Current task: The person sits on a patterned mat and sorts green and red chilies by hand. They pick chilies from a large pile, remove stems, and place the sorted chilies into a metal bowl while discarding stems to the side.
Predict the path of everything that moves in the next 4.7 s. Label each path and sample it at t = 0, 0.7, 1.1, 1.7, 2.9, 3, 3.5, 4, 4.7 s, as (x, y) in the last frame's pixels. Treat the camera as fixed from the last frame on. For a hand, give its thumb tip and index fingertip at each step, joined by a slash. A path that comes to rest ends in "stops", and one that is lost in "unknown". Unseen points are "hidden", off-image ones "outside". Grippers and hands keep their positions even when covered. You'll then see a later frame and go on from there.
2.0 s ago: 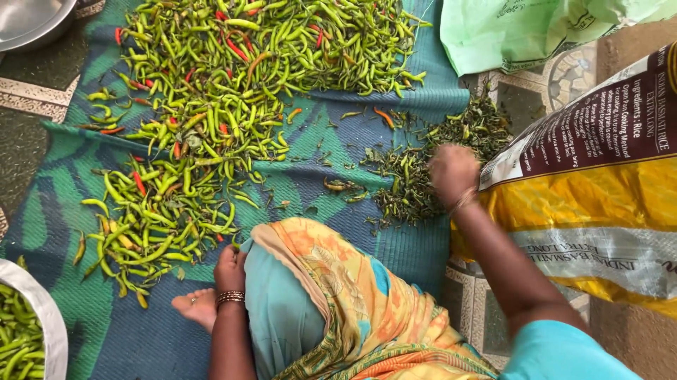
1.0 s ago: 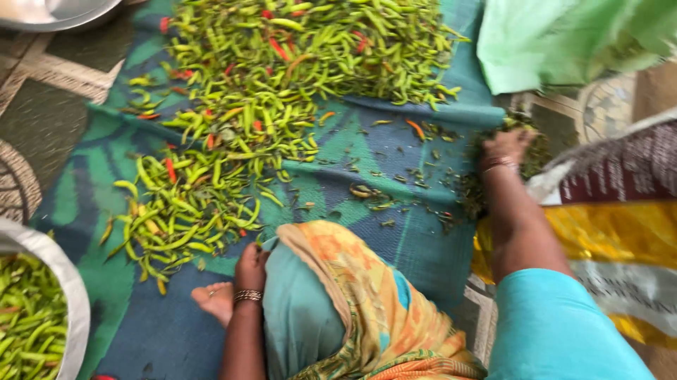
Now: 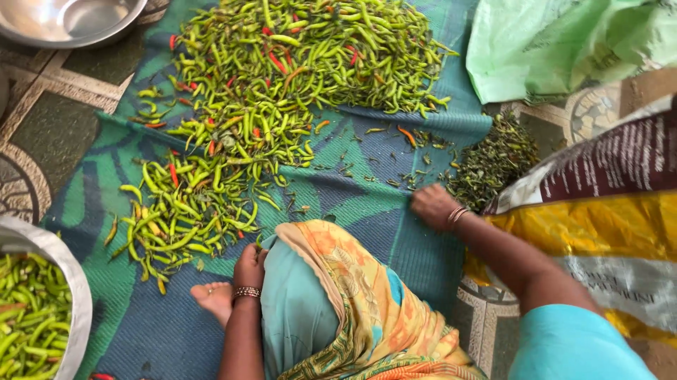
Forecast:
yellow and maroon rice sack: (598, 216) (598, 216) (598, 216) (598, 216) (638, 213) (643, 219) (660, 262) outside outside
orange chili: (407, 135) (401, 139) hidden hidden (254, 208) stops
left hand: (266, 252)/(260, 251) (264, 255)/(258, 251) (265, 257)/(258, 253) (254, 261)/(252, 254) (247, 264)/(253, 257) (241, 260)/(254, 254) (230, 264)/(196, 272) (257, 268)/(256, 259) (245, 294)/(249, 285)
right hand: (419, 212)/(416, 209) (412, 145)/(415, 142) (367, 146)/(365, 144) (426, 149)/(426, 150) (460, 227)/(462, 211) (467, 241)/(466, 221) (498, 327)/(490, 300) (512, 149)/(531, 140) (528, 218)/(541, 204)

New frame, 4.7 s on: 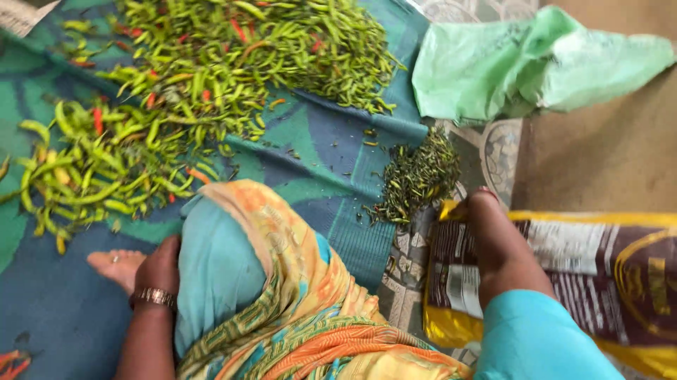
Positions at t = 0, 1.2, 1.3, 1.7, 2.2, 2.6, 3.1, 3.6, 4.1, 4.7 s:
yellow and maroon rice sack: (561, 274) (442, 300) stops
pile of chili stems: (418, 177) (437, 158) (442, 156) (446, 196) stops
left hand: (174, 247)/(180, 240) (157, 228)/(116, 235) (147, 227)/(112, 236) (128, 224)/(115, 238) (170, 223)/(171, 225) (179, 236)/(160, 229) (160, 290)/(121, 278) (181, 307)/(124, 297) (164, 228)/(159, 211) (165, 224)/(174, 227)
right hand: (457, 218)/(468, 209) (437, 210)/(426, 196) (438, 203)/(427, 194) (392, 177)/(397, 165) (380, 233)/(371, 221) (423, 219)/(425, 211) (322, 153)/(329, 147) (166, 229)/(149, 226) (179, 228)/(177, 216) (175, 195)/(178, 185)

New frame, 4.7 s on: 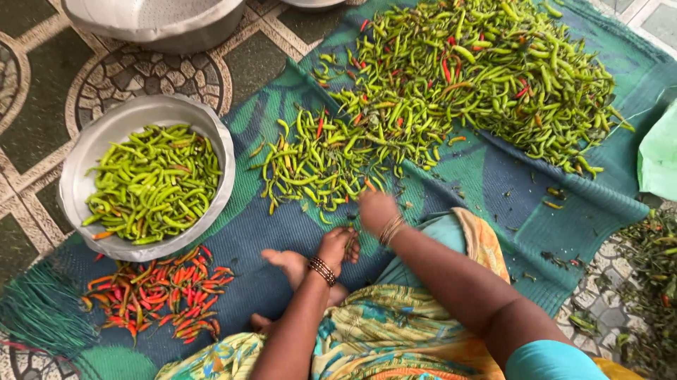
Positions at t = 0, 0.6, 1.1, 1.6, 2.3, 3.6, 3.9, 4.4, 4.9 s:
orange chili: (369, 186) (358, 194) (327, 222) (340, 221) hidden hidden hidden hidden hidden
left hand: (351, 232)/(356, 236) (344, 223)/(343, 220) (326, 220)/(329, 217) (333, 233)/(331, 226) (336, 226)/(335, 215) (333, 218)/(332, 227) (332, 224)/(332, 219) (335, 218)/(335, 216) (329, 218)/(331, 217)
right hand: (363, 209)/(367, 201) (367, 208)/(371, 204) (344, 242)/(350, 235) (379, 218)/(377, 206) (480, 194)/(489, 181) (345, 245)/(344, 242) (384, 201)/(381, 196) (348, 219)/(348, 209) (342, 267)/(341, 263)

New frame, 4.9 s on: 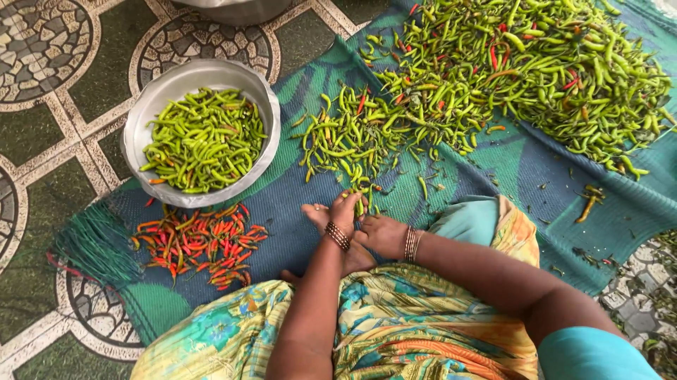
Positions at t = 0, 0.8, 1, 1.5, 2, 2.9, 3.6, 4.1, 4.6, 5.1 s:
handful of green chilies: (354, 201) (358, 200) (362, 201) (355, 200) (346, 199) (346, 197) (362, 206) (351, 199) (370, 210) (344, 202)
left hand: (358, 191)/(360, 192) (370, 197)/(371, 200) (374, 199)/(375, 203) (368, 196)/(370, 198) (357, 193)/(360, 191) (354, 192)/(355, 190) (373, 207)/(373, 211) (365, 201)/(360, 194) (381, 214)/(373, 210) (359, 197)/(353, 197)
right hand: (367, 237)/(366, 233) (375, 192)/(372, 188) (374, 195)/(375, 193) (384, 185)/(384, 179) (383, 216)/(391, 215) (380, 208)/(381, 205) (368, 199)/(372, 194) (406, 183)/(410, 174) (370, 202)/(370, 197) (358, 189)/(356, 175)

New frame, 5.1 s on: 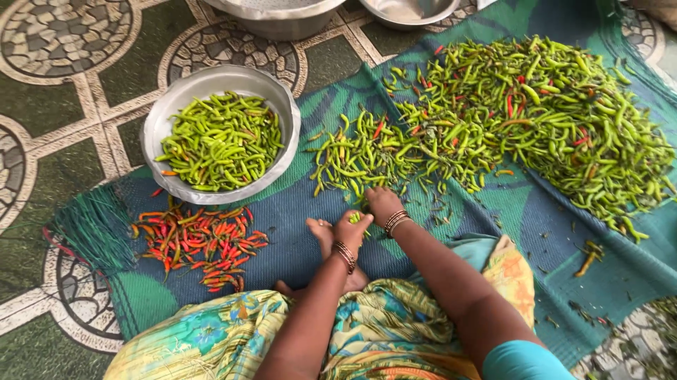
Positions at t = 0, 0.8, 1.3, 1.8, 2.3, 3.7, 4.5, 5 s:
left hand: (371, 215)/(365, 215) (379, 220)/(378, 215) (376, 217)/(376, 219) (377, 218)/(374, 218) (374, 214)/(371, 215) (359, 195)/(365, 186) (360, 213)/(364, 213) (363, 230)/(363, 228)
right hand: (371, 207)/(370, 194) (406, 219)/(399, 213) (379, 221)/(380, 213) (388, 206)/(389, 205) (393, 214)/(386, 202) (406, 196)/(402, 188) (383, 220)/(389, 220) (366, 232)/(371, 231)

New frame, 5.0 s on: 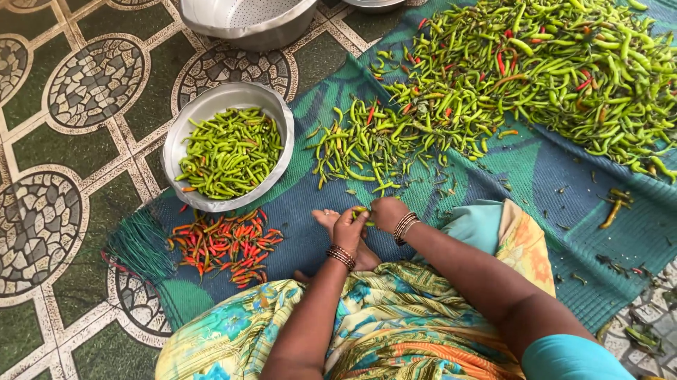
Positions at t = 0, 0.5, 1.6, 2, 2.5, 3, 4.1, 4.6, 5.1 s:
small bunch of green chilies: (361, 212) (356, 211) (353, 224) (363, 215) (377, 210) (385, 213) (383, 217) (362, 219) (372, 217)
left hand: (367, 213)/(368, 211) (357, 209)/(359, 209) (358, 211)/(359, 212) (376, 208)/(374, 211) (386, 212)/(381, 211) (386, 214)/(381, 209) (386, 218)/(385, 219) (367, 209)/(371, 207) (375, 207)/(378, 213)
right hand: (371, 215)/(377, 213) (379, 206)/(380, 211) (402, 200)/(401, 193) (390, 196)/(393, 191) (381, 205)/(381, 201) (387, 204)/(387, 201) (393, 221)/(398, 224) (423, 187)/(420, 182) (399, 208)/(402, 203)

